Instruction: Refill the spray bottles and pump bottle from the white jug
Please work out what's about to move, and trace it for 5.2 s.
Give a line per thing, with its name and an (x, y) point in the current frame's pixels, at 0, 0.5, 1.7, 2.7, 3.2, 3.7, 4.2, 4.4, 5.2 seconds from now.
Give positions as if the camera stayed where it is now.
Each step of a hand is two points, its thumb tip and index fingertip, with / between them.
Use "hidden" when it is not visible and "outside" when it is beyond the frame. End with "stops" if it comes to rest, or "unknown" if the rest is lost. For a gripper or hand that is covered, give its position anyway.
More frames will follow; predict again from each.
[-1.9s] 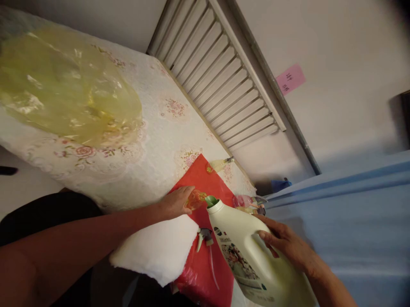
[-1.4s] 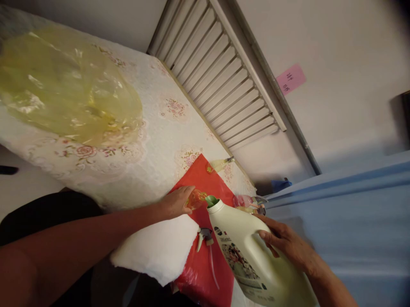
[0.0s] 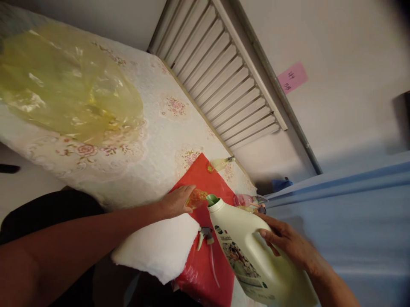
white jug with green spout: (258, 255) (258, 254) (258, 255) (238, 210) (230, 197) (223, 187) stops
grey and pale green trigger spray head: (206, 235) (206, 235) (206, 235) (206, 235) (206, 235) (206, 235) (211, 233) (238, 225) (260, 198)
right hand: (258, 227)/(249, 213) (257, 227)/(249, 214) (257, 228)/(249, 214) (272, 207)/(258, 219) unknown

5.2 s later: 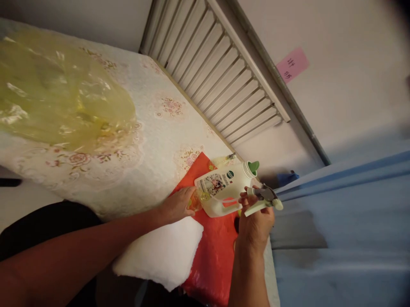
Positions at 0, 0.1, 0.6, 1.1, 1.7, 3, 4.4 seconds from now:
clear yellow spray bottle: (195, 200) (196, 200) (196, 200) (197, 201) (199, 200) outside outside
grey and pale green trigger spray head: (264, 197) (266, 197) (222, 195) (214, 199) (218, 198) (292, 293) (281, 277)
left hand: (192, 211)/(199, 192) (192, 211)/(199, 192) (191, 212)/(198, 191) (192, 211)/(198, 193) (198, 210)/(203, 191) outside/(265, 298) outside/(250, 278)
right hand: (249, 192)/(254, 189) (250, 191)/(254, 188) (216, 200)/(216, 192) (209, 202)/(208, 194) (212, 203)/(211, 195) (303, 305)/(289, 278) (286, 299)/(272, 273)

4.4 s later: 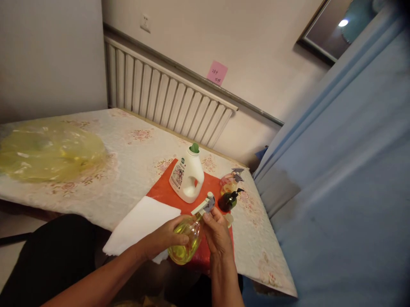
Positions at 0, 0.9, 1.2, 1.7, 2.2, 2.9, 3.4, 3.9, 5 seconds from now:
clear yellow spray bottle: (184, 240) (185, 238) (185, 232) (190, 228) (198, 225) (199, 228) stops
grey and pale green trigger spray head: (206, 205) (204, 203) (206, 203) (205, 204) (205, 208) (204, 214) (206, 218) (206, 217) (206, 212)
left hand: (189, 240)/(197, 220) (187, 241)/(192, 216) (188, 239)/(190, 215) (193, 236)/(192, 215) (203, 233)/(201, 211) (202, 235)/(205, 215) (200, 238)/(204, 215) (201, 239)/(204, 218) (197, 234)/(202, 216)
right hand: (203, 213)/(203, 206) (200, 214)/(201, 209) (198, 212)/(204, 212) (198, 214)/(204, 211) (200, 215)/(206, 213) (204, 217)/(203, 213) (206, 221)/(202, 215) (204, 222)/(205, 218) (201, 218)/(207, 218)

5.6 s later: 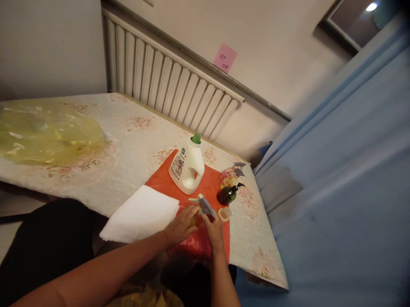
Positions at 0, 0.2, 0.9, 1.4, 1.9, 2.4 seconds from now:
grey and pale green trigger spray head: (205, 206) (207, 205) (208, 206) (208, 207) (208, 208) (216, 204)
left hand: (195, 226)/(200, 207) (194, 226)/(199, 205) (196, 227)/(201, 208) (194, 225)/(197, 204) (188, 224)/(189, 203) (159, 198)/(160, 191)
right hand: (202, 213)/(202, 207) (201, 212)/(203, 211) (201, 213)/(201, 207) (200, 211)/(203, 211) (193, 220)/(203, 209) (197, 218)/(205, 208)

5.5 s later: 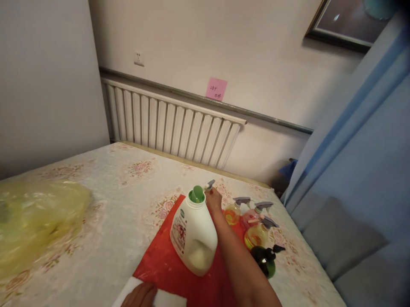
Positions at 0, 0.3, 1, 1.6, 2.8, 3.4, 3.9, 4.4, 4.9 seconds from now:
clear yellow spray bottle: (206, 195) (215, 198) (241, 276) outside outside outside outside outside (157, 265)
grey and pale green trigger spray head: (210, 185) (228, 185) (271, 289) outside outside outside outside outside (214, 290)
right hand: (206, 190)/(205, 192) (223, 187)/(222, 188) (254, 269)/(255, 261) outside outside outside outside outside (222, 291)/(226, 296)

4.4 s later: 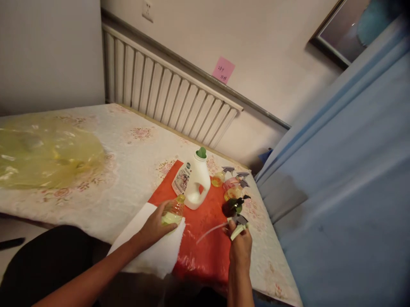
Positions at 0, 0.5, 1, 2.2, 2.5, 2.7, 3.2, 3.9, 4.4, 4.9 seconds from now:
white jug with green spout: (193, 179) (193, 179) (193, 179) (195, 173) (202, 185) (208, 197) (217, 214) (213, 217) (213, 214) (212, 212)
clear yellow spray bottle: (173, 212) (167, 195) (168, 192) (167, 195) (168, 195) (169, 195) (171, 198) stops
grey and pale green trigger spray head: (239, 225) (205, 211) (199, 211) (171, 204) stops
left hand: (176, 222)/(173, 201) (169, 203)/(168, 187) (167, 201)/(168, 184) (165, 206)/(170, 188) (167, 205)/(171, 187) (168, 205)/(171, 186) (168, 208)/(172, 188) stops
right hand: (231, 219)/(231, 220) (207, 214)/(209, 218) (207, 209)/(212, 209) (202, 171)/(207, 175) (211, 179)/(216, 184) (214, 188)/(218, 185) (222, 199)/(224, 189) (212, 200)/(213, 191) (210, 196)/(211, 186) (208, 193)/(210, 186)

